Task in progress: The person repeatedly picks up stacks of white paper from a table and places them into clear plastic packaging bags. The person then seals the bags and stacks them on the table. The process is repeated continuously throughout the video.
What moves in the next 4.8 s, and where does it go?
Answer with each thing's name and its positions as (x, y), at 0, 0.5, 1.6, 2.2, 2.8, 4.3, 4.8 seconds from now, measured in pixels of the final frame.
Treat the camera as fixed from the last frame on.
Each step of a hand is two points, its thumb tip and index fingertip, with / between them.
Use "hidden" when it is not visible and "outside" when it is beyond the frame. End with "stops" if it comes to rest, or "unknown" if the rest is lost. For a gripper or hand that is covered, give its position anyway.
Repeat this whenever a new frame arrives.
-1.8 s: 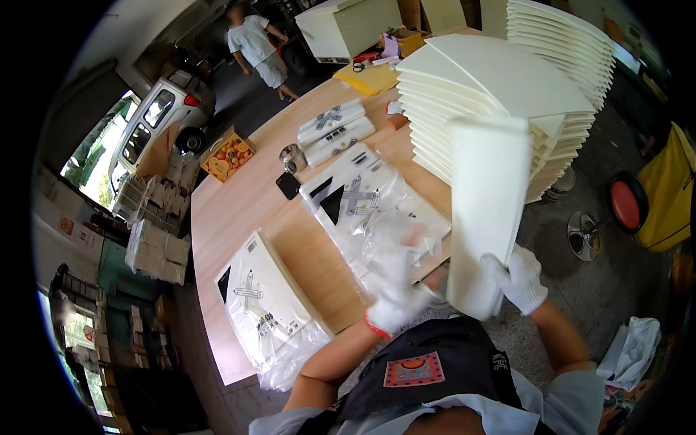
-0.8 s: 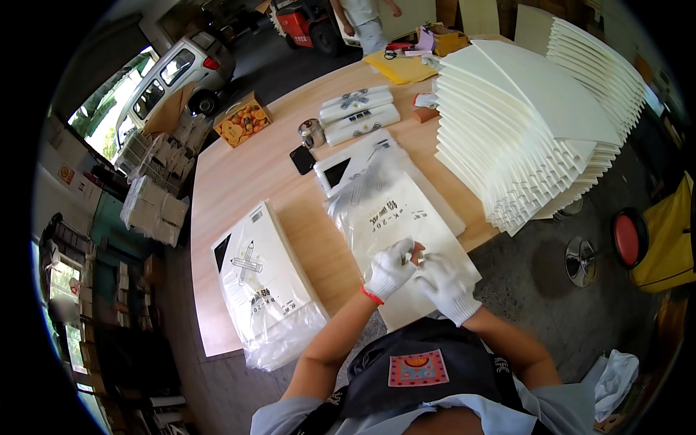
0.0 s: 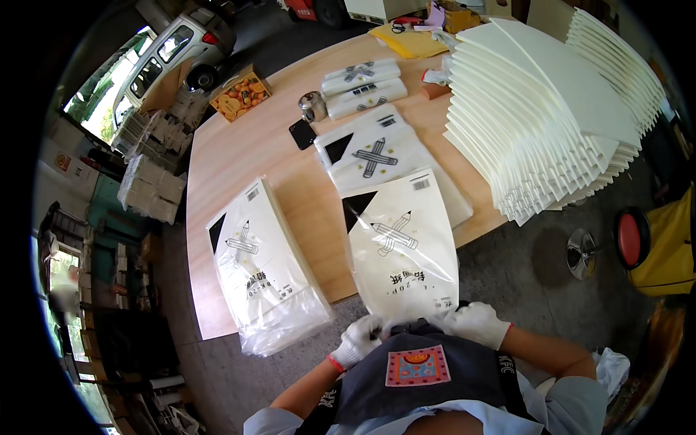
white paper bundle: (401, 250) (402, 220) (252, 254) stops
clear printed plastic bag: (401, 250) (403, 231) (257, 268) stops
white paper bundle: (562, 80) (562, 80) (562, 80) (562, 80) (562, 80) (553, 151) (526, 181)
clear printed plastic bag: (386, 170) (386, 170) (386, 170) (403, 179) stops
left hand: (385, 329)/(377, 329) (369, 295)/(370, 297) (392, 242)/(390, 235) (409, 216)/(405, 216) (381, 168)/(384, 171) (488, 135)/(494, 135) (490, 286)/(501, 227)
right hand: (452, 320)/(460, 315) (468, 267)/(468, 265) (325, 345)/(320, 325) (367, 408)/(368, 368) (415, 195)/(413, 208) (568, 210)/(586, 170) (499, 243)/(504, 222)

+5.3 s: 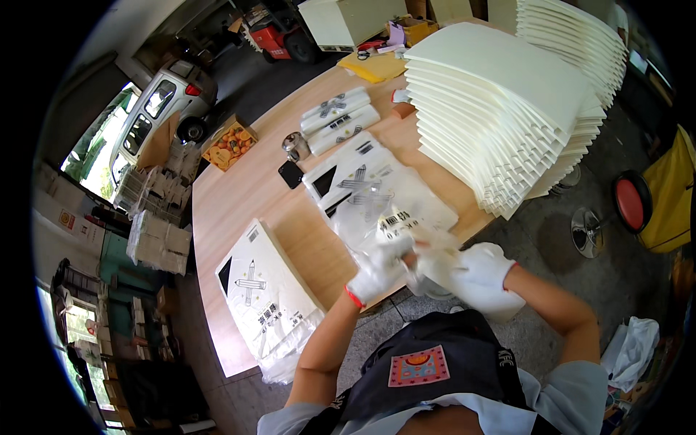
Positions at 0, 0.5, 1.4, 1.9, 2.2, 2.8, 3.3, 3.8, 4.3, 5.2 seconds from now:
white paper bundle: (448, 266) (395, 232) (392, 273) (388, 244) (387, 247) (321, 255) (256, 290) stops
clear printed plastic bag: (381, 212) (370, 216) (395, 278) (390, 254) (392, 260) (324, 269) (261, 303) stops
clear printed plastic bag: hidden (356, 198) (356, 198) (356, 198) (356, 198) (356, 198) (356, 198) (371, 204) (376, 203) (383, 204)
left hand: (406, 261)/(414, 253) (420, 257)/(423, 249) (387, 364)/(380, 363) (366, 318)/(360, 321) (369, 356)/(364, 355) (302, 330)/(314, 326) (257, 362)/(252, 365) (409, 243)/(405, 239) (387, 219)/(388, 222) (371, 205)/(362, 180)
right hand: (456, 271)/(463, 263) (410, 260)/(410, 241) (469, 333)/(477, 329) (462, 292)/(472, 290) (441, 280)/(438, 279) (386, 286)/(380, 288) (311, 317)/(316, 314) (407, 299)/(406, 299) (397, 223)/(396, 231) (427, 227)/(424, 217)

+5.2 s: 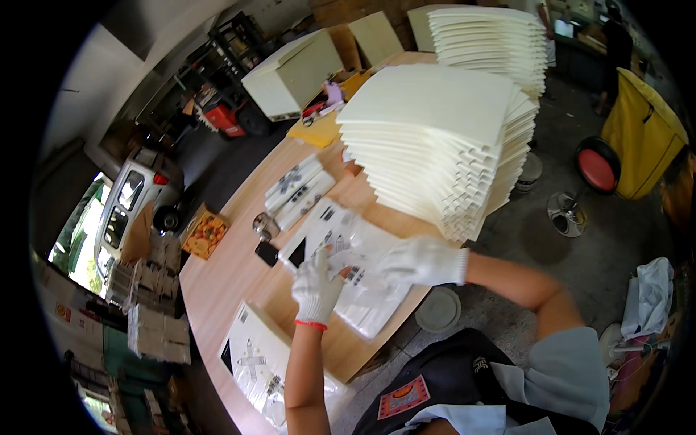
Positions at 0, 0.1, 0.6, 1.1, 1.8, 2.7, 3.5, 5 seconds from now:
white paper bundle: (433, 100) (433, 100) (429, 100) (448, 171) (411, 260) (373, 283) (384, 320) (370, 298)
clear printed plastic bag: (350, 264) (349, 266) (338, 266) (338, 266) (331, 276) (339, 280) (384, 324) (376, 308)
left hand: (342, 267)/(328, 247) (337, 258)/(318, 235) (442, 189)/(438, 178) (401, 209)/(407, 203) (343, 272)/(317, 263) (399, 299)/(403, 287) (393, 393)/(386, 397) (381, 358)/(377, 354)
right hand: (395, 274)/(390, 266) (443, 216)/(440, 203) (493, 143)/(489, 131) (499, 186)/(499, 155) (457, 297)/(451, 281) (397, 311)/(390, 293) (477, 348)/(458, 338) (451, 303)/(449, 302)

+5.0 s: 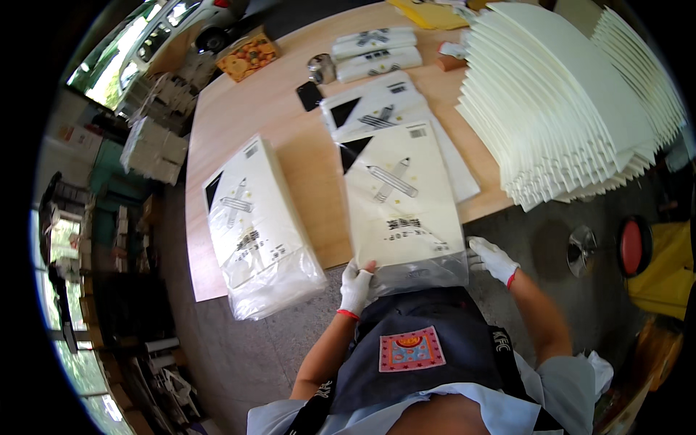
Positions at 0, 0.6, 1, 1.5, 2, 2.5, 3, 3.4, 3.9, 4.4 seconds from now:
white paper bundle: (401, 196) (240, 220) (245, 214) stops
clear printed plastic bag: (403, 210) (244, 235) stops
white paper bundle: (571, 71) (571, 71) (571, 71) (571, 71) (571, 71) (571, 71) (571, 71) (582, 72) (505, 141) (463, 211)
clear printed plastic bag: (388, 122) (388, 122) (388, 122) (402, 148) (403, 148) (410, 151) (431, 161) (431, 161) (431, 161) (383, 152)
left hand: (372, 261)/(370, 254) (229, 293)/(228, 288) (331, 232)/(329, 226) (413, 194)/(415, 192) (402, 163)/(407, 158) (413, 142)/(420, 123) (414, 132)/(409, 90) (549, 116)/(555, 118) (476, 177)/(473, 127) (377, 189)/(368, 159)
right hand: (467, 250)/(463, 247) (290, 241)/(293, 244) (352, 291)/(350, 283) (421, 231)/(416, 228) (420, 176)/(416, 182) (405, 168)/(407, 163) (593, 167)/(601, 152) (614, 145)/(620, 143) (563, 205)/(574, 159) (492, 271)/(499, 259)

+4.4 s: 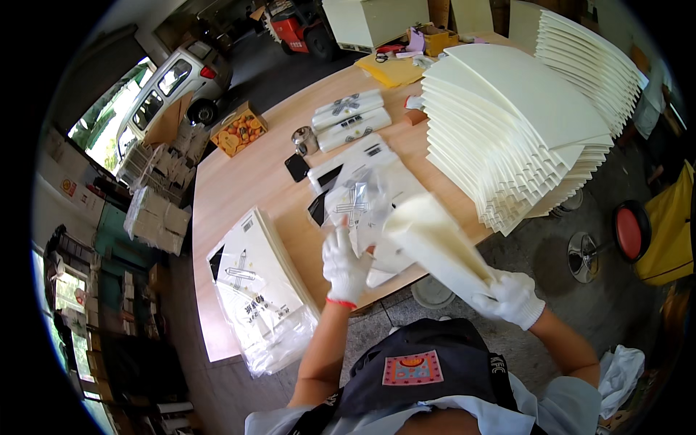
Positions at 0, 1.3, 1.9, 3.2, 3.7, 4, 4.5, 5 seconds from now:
white paper bundle: (446, 250) (404, 235) (395, 256) (347, 250) (244, 277) (252, 274) stops
clear printed plastic bag: (362, 212) (364, 216) (384, 247) (350, 261) (248, 290) (257, 288) stops
left hand: (361, 245)/(349, 220) (418, 282)/(434, 267) (400, 309)/(403, 302) (341, 312)/(339, 319) (247, 345)/(253, 350) (333, 346)/(337, 345) (404, 243)/(402, 241) (361, 181)/(363, 174)
right hand: (476, 295)/(482, 283) (415, 248)/(411, 244) (459, 272)/(464, 266) (410, 298)/(402, 298) (301, 295)/(307, 294) (365, 330)/(364, 325) (429, 291)/(427, 290) (417, 236)/(424, 235)

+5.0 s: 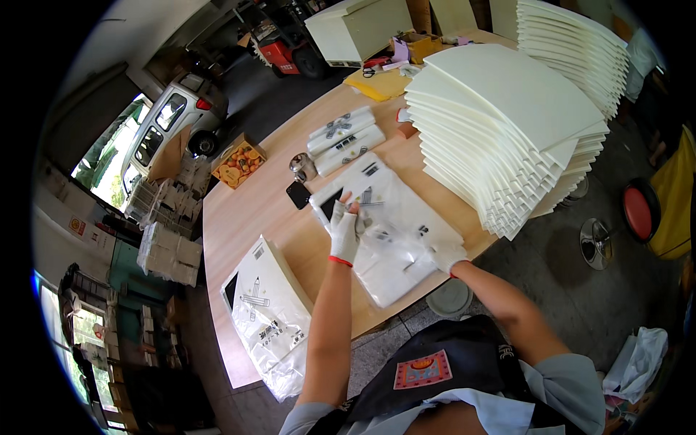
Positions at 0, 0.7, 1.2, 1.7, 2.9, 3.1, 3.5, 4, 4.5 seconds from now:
white paper bundle: (517, 92) (517, 92) (518, 83) (485, 186) (409, 237) (406, 262) (408, 285) (404, 279) (386, 260)
clear printed plastic bag: (383, 226) (386, 228) (379, 228) (379, 228) (379, 225) (370, 240) (391, 255) (400, 281) (388, 272)
left hand: (358, 206)/(359, 199) (380, 229)/(368, 205) (483, 139)/(495, 142) (431, 248)/(433, 208) (446, 275)/(462, 253) (408, 274)/(407, 262) (367, 312)/(360, 318) (386, 348)/(378, 353) (369, 361)/(366, 362)
right hand: (422, 251)/(430, 248) (457, 232)/(455, 213) (542, 134)/(546, 127) (530, 215)/(521, 190) (408, 265)/(409, 247) (425, 293)/(428, 274) (458, 280)/(460, 273) (471, 309)/(478, 306) (435, 282)/(430, 292)

